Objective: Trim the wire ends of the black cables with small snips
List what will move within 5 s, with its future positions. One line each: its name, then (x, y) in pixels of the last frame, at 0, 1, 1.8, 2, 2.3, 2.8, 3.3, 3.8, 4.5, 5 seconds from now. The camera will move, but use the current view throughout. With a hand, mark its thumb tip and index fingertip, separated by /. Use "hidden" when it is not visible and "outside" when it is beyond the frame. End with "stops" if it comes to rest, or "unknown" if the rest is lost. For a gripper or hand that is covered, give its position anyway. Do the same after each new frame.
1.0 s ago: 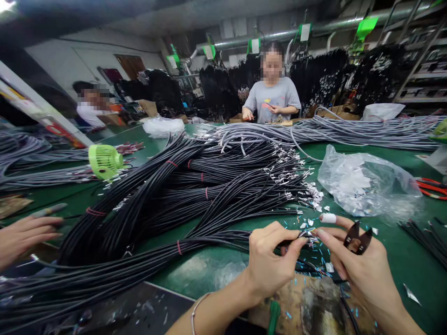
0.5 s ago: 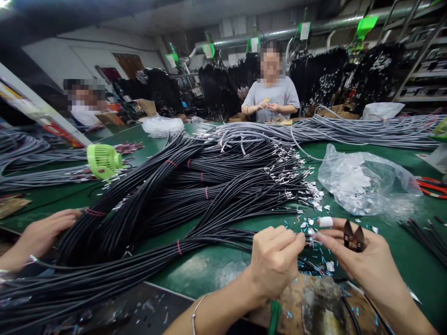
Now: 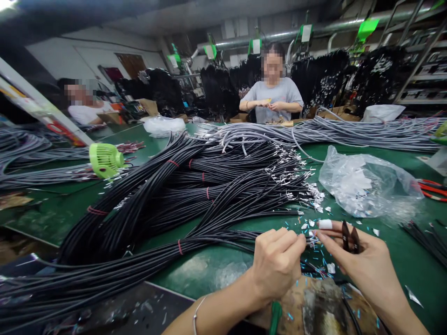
small dark snips: (351, 241) (354, 243) (350, 259) (350, 260) (348, 253) (343, 257) (353, 255) (355, 253) (353, 273) (348, 259)
left hand: (301, 241)/(304, 247) (303, 242)/(305, 246) (298, 234)/(304, 249) (299, 234)/(304, 247) (307, 240)/(309, 234) (310, 252)/(306, 252) (306, 247)/(301, 269) (306, 242)/(306, 258) (302, 234)/(305, 246) (303, 235)/(307, 253)
right hand: (317, 235)/(319, 228) (323, 236)/(324, 221) (323, 244)/(321, 224) (322, 241)/(322, 223) (323, 241)/(321, 225) (327, 257)/(312, 247) (319, 251)/(307, 228) (318, 247)/(314, 228) (324, 250)/(324, 223) (323, 244)/(323, 212)

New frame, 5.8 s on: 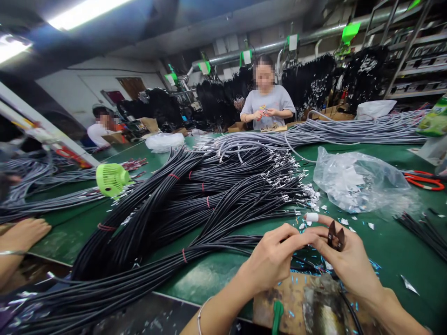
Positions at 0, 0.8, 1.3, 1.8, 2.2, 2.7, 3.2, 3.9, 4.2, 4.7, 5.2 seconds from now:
small dark snips: (336, 238) (334, 281) (352, 234) (334, 226) (349, 233) (337, 243) (332, 243) (330, 251) (330, 250) (332, 248) (334, 241)
black cable: hidden hidden hidden (300, 238) (286, 236) (288, 238) (294, 238) (289, 235) (291, 233) (283, 233) (278, 238)
left hand: (294, 244)/(318, 238) (299, 249)/(300, 270) (277, 225)/(283, 225) (302, 248)/(300, 241) (301, 233)/(302, 233) (306, 240)/(306, 248) (291, 236)/(293, 246) (287, 235)/(288, 243) (289, 236)/(290, 244) (288, 231)/(291, 236) (299, 236)/(294, 237)
right hand: (309, 235)/(306, 221) (315, 253)/(302, 236) (328, 221)/(331, 228) (323, 223)/(319, 223) (324, 223)/(327, 231) (309, 238)/(314, 244) (303, 243)/(309, 254) (306, 241)/(297, 234) (307, 241)/(300, 233) (308, 237)/(304, 232) (312, 234)/(310, 229)

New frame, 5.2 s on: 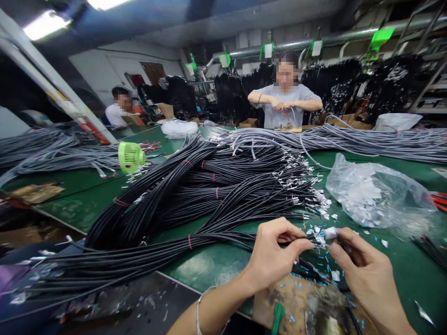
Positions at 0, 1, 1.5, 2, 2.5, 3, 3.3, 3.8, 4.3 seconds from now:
small dark snips: (351, 253) (350, 243) (340, 236) (367, 234) (357, 234) (354, 239) (358, 250) (344, 249) (357, 254)
left hand: (314, 242)/(307, 243) (314, 243)/(311, 246) (312, 243)/(309, 249) (309, 239)/(309, 249) (310, 239)/(309, 247) (309, 239)/(310, 248) (311, 240)/(310, 248) (313, 241)/(309, 247) (310, 240)/(311, 251)
right hand: (327, 242)/(324, 237) (323, 239)/(325, 240) (319, 236)/(322, 240) (343, 226)/(343, 227) (334, 228)/(336, 234) (335, 230)/(338, 238) (327, 239)/(328, 248) (323, 238)/(322, 246) (326, 241)/(326, 243)

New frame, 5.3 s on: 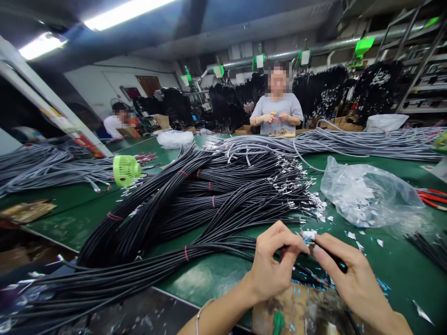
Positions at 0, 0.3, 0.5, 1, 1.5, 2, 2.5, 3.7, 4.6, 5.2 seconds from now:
small dark snips: (338, 262) (339, 264) (338, 263) (340, 260) (347, 248) (335, 239) hidden (354, 252) (359, 247) (336, 247)
black cable: (298, 244) (298, 246) (300, 247) (288, 241) (286, 246) (291, 241) (286, 246) (289, 244) hidden hidden
left hand: (299, 245)/(307, 255) (300, 247)/(310, 257) (300, 247)/(311, 250) (297, 238)/(301, 245) (304, 243)/(304, 250) (304, 241)/(305, 246) (300, 239)/(303, 258) (303, 243)/(304, 248) (297, 250)/(295, 245) (296, 227)/(300, 224)
right hand: (314, 252)/(304, 241) (313, 251)/(301, 240) (315, 251)/(302, 242) (317, 248)/(310, 241) (318, 243)/(321, 240) (310, 247)/(315, 246) unknown

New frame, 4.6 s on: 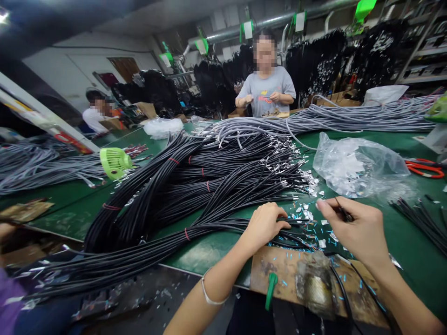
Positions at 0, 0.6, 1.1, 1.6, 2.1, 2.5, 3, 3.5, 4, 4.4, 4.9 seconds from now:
small dark snips: (343, 213) (323, 215) (329, 222) (334, 221) (327, 219) (320, 222) (321, 224) (329, 217) (325, 219) (327, 218) (330, 218)
black cable: hidden (280, 206) (287, 216) (283, 218) (293, 213) (279, 212) (280, 214) (280, 212) (291, 221) (284, 210) (284, 215)
left hand: (290, 222)/(288, 219) (287, 201)/(291, 199) (297, 215)/(302, 206) (298, 215)/(301, 217) (295, 213)/(301, 212) (290, 207)/(294, 208) (292, 211)/(294, 207) (296, 210)/(298, 213) (301, 217)/(298, 234) (293, 209)/(293, 224) (300, 212)/(301, 222)
right hand: (320, 203)/(324, 217) (308, 210)/(308, 216) (305, 215)/(307, 220) (308, 214)/(308, 211) (306, 214)/(306, 217) (303, 216)/(298, 208) (303, 217)/(299, 209) (307, 213)/(306, 207) (307, 215)/(306, 221) (319, 221)/(307, 221) (310, 211)/(304, 205)

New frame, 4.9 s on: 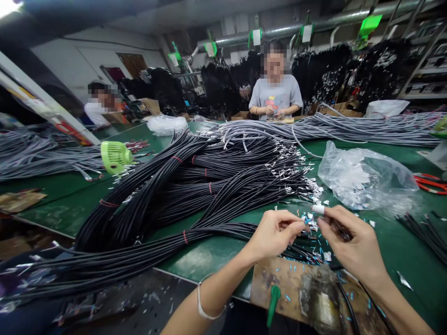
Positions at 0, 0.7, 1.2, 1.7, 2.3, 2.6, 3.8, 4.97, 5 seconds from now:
small dark snips: (341, 231) (337, 234) (339, 240) (337, 243) (339, 240) (340, 242) (335, 225) (339, 228) (339, 228)
left hand: (309, 223)/(309, 232) (307, 228)/(311, 224) (292, 231)/(310, 239) (296, 231)/(312, 236) (301, 225)/(305, 217) (299, 223)/(300, 222) (310, 232)/(310, 237) (309, 227)/(309, 233) (309, 227)/(309, 232)
right hand: (319, 222)/(313, 215) (316, 225)/(311, 227) (315, 227)/(309, 214) (312, 230)/(303, 226) (315, 227)/(309, 222) (317, 229)/(311, 222) (314, 225)/(317, 231) (320, 222)/(320, 229) (320, 221)/(319, 230)

